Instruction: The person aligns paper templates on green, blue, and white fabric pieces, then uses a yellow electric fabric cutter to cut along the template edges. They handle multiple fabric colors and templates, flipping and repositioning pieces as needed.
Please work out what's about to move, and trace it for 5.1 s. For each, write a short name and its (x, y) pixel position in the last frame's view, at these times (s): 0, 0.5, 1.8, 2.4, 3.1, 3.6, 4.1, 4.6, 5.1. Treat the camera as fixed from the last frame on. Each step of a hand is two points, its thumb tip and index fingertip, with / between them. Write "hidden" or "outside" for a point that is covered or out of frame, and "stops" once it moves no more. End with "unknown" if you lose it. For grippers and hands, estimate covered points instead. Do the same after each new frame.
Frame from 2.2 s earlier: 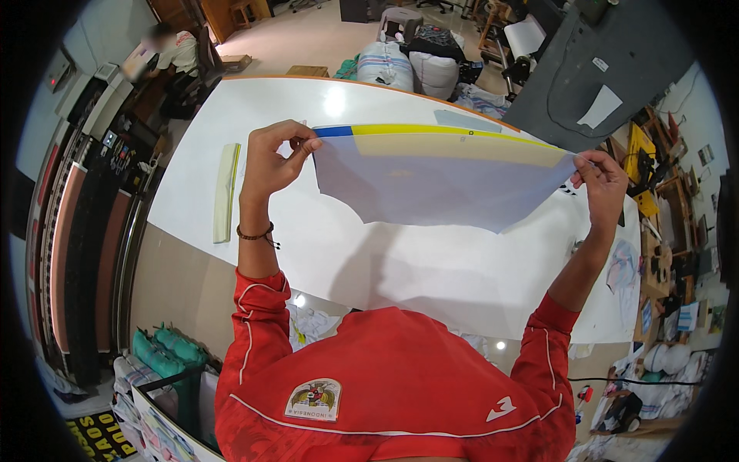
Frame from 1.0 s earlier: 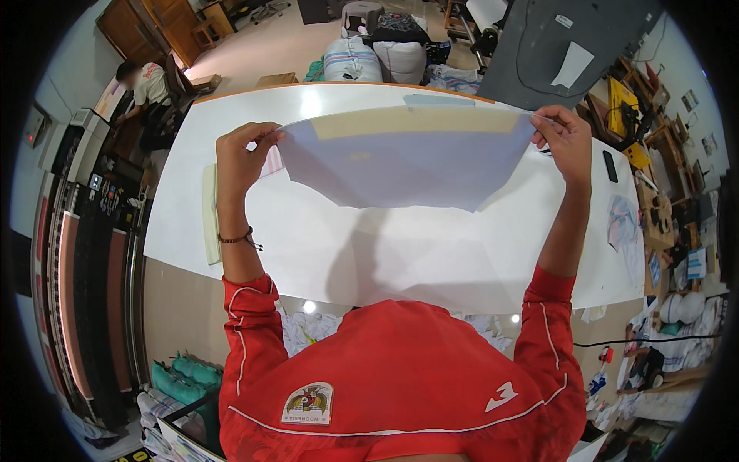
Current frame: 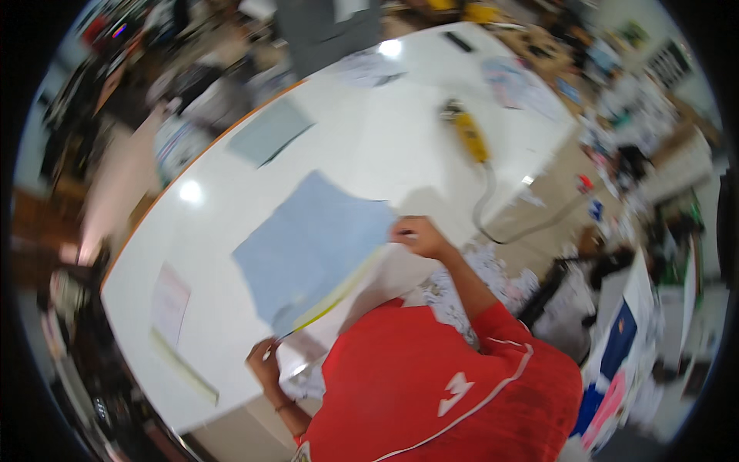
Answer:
light blue shorts fabric with yellow band: (312, 248) (306, 260) (259, 223) (316, 241) (307, 250) (285, 263) (288, 268) stops
left hand: (276, 344)/(273, 341) (274, 338)/(272, 335) (220, 317)/(217, 315) (306, 328)/(303, 323) (299, 312)/(298, 307) (297, 309)/(305, 309) (301, 325)/(295, 324) (309, 329)/(298, 322) (315, 331)/(311, 326)
right hand: (394, 238)/(394, 236) (390, 218)/(391, 214) (389, 156)/(384, 149) (406, 226)/(412, 213) (365, 222)/(364, 203) (320, 319)/(298, 310) (355, 293)/(344, 285) (354, 278)/(348, 272) (363, 281)/(354, 282)

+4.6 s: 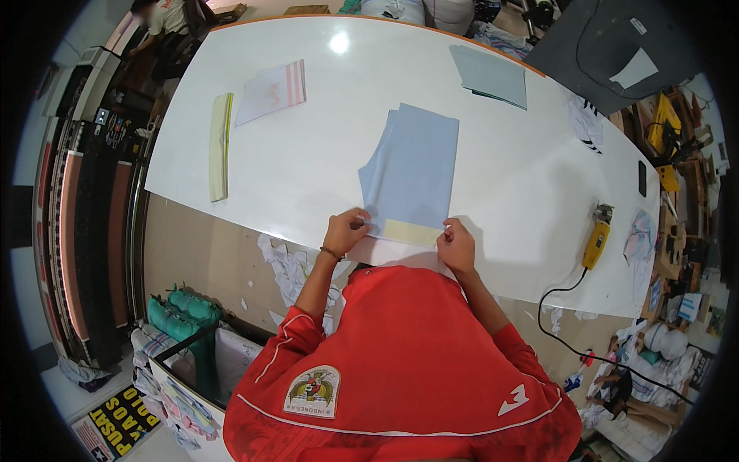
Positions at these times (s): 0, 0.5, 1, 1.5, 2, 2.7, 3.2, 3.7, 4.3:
light blue shorts fabric with yellow band: (412, 173) (413, 174) (415, 171) (428, 163) (428, 181) (429, 199) (428, 196) (429, 199) (398, 174)
left hand: (370, 229)/(367, 215) (373, 236)/(376, 229) (369, 214)/(373, 206) (370, 97)/(373, 87) (375, 220)/(383, 213) (397, 178)/(391, 162) (393, 181)/(385, 166) (391, 219)/(381, 215) (347, 165)/(336, 153)
right hand: (444, 235)/(445, 226) (449, 244)/(442, 237) (453, 226)/(453, 221) (488, 139)/(498, 131) (471, 234)/(477, 232) (465, 192)/(474, 181) (461, 190)/(473, 182) (452, 214)/(462, 213) (434, 166)/(447, 150)

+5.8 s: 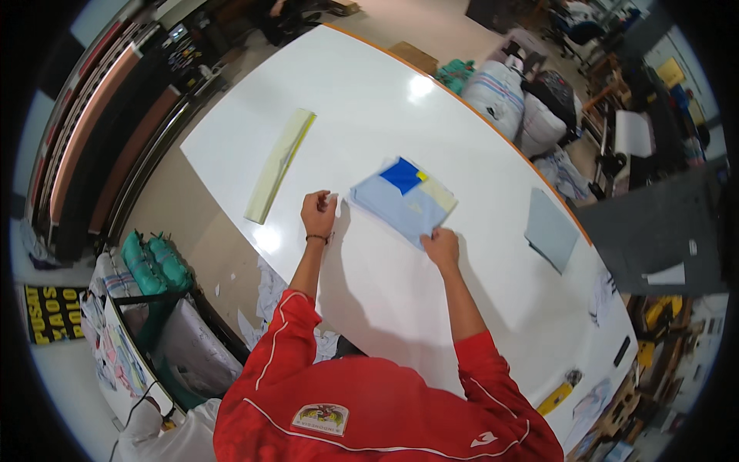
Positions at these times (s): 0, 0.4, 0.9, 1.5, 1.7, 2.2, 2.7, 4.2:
light blue shorts fabric with yellow band: (404, 202) (463, 312) (470, 334) (479, 357) (485, 355) (510, 347) (470, 342) (467, 332)
white red-striped fabric with number 7: (372, 182) (465, 290) (462, 331) (490, 400) stops
left hand: (335, 193)/(329, 190) (401, 299)/(400, 289) (418, 303)/(416, 292) (439, 348)/(445, 333) (449, 360)/(461, 348) (467, 331)/(485, 332) (431, 347)/(445, 342) (426, 329)/(439, 327)
right hand: (419, 230)/(429, 235) (464, 348)/(468, 352) (481, 367)/(482, 369) (495, 374)/(493, 369) (508, 366)/(506, 361) (524, 370)/(523, 369) (474, 370)/(475, 370) (475, 348)/(476, 354)

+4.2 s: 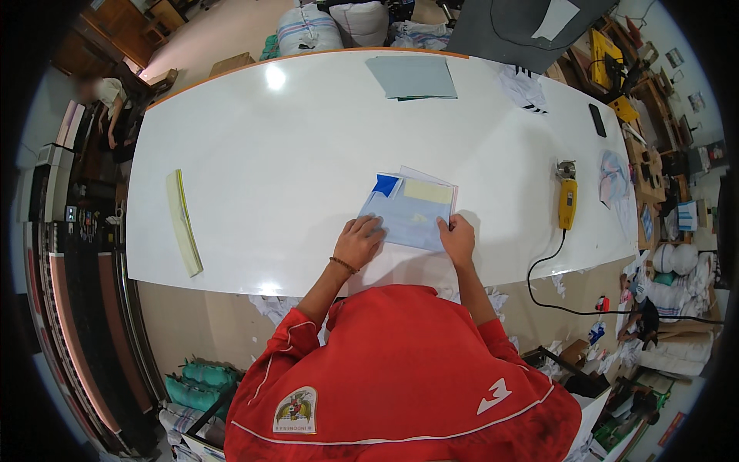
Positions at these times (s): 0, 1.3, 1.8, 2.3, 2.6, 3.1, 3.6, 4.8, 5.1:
light blue shorts fabric with yellow band: (408, 213) (512, 218) stops
white red-striped fabric with number 7: (436, 181) (365, 200) (363, 198) (367, 204) (336, 215) (333, 215) (333, 206) stops
white red-striped fabric with crest: hidden hidden hidden (377, 209) (339, 215) (337, 211) (341, 209) (345, 236) (342, 231)
left hand: (377, 241)/(384, 229) (403, 238)/(401, 227) (398, 235)/(394, 230) (332, 216)/(329, 216) (288, 259)/(283, 260) (291, 237)/(282, 227) (330, 237)/(322, 214) (313, 249)/(307, 230) (307, 259)/(307, 248)
right hand: (441, 220)/(449, 225) (425, 230)/(429, 223) (415, 230)/(416, 225) (412, 231)/(415, 224) (410, 228)/(413, 223) (397, 182)/(403, 176) (395, 226)/(396, 221) (381, 285)/(385, 270) (384, 277)/(387, 270)

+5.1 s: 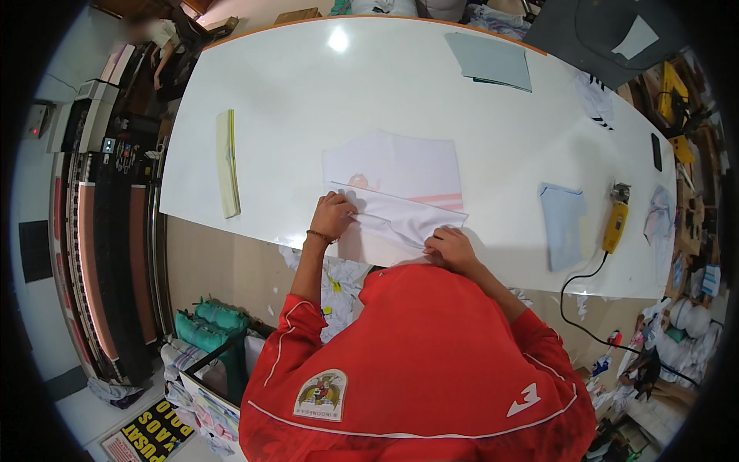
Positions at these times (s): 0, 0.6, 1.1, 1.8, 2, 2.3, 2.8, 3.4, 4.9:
white red-striped fabric with number 7: (396, 169) (392, 178) (422, 175) (428, 157) (431, 162) (432, 166) stops
white red-striped fabric with crest: (396, 199) (393, 193) (428, 148) (429, 155) (431, 160) (431, 166) (431, 168) (430, 165) (440, 97)
left hand: (353, 220)/(356, 209) (396, 229)/(390, 207) (321, 149)/(322, 138) (362, 213)/(362, 201) (374, 229)/(373, 216) (362, 226)/(361, 206) (387, 225)/(388, 212) (442, 240)/(446, 232) (329, 69)/(332, 57)
right hand: (428, 255)/(432, 248) (409, 232)/(399, 213) (545, 114)/(536, 109) (526, 203)/(523, 194) (507, 223)/(507, 216) (491, 243)/(492, 237) (496, 246)/(496, 244) (495, 245)/(496, 242) (560, 97)/(551, 96)

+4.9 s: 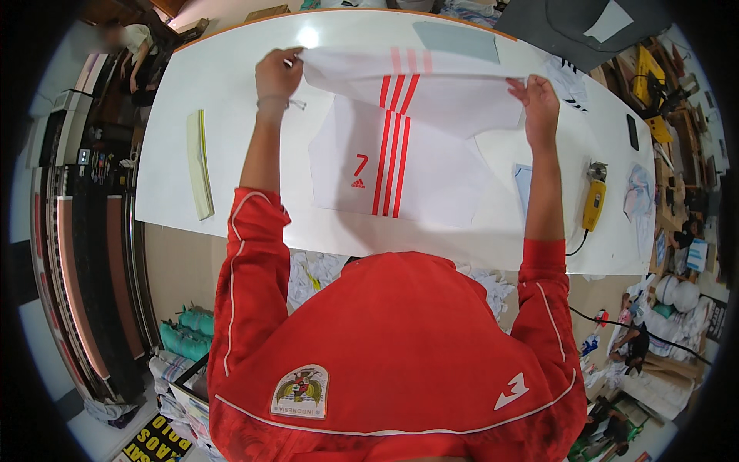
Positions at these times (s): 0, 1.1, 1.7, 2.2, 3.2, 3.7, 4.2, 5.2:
white red-striped fabric with crest: (410, 83) (411, 55) (303, 55) (229, 74) (307, 138) (305, 159) (314, 148) (309, 132)
left hand: (297, 60)/(300, 48) outside (172, 50)/(162, 42) (220, 7)/outside (324, 189)/(312, 179) (261, 150)/(252, 140) (278, 170)/(249, 159) (292, 154)/(268, 141)
right hand: (532, 78)/(523, 78) (566, 58)/(560, 52) (468, 88)/(457, 86) (383, 198)/(385, 191) (459, 215)/(472, 188) (339, 169)/(337, 161) (360, 93)/(364, 88) (354, 178)/(357, 175)

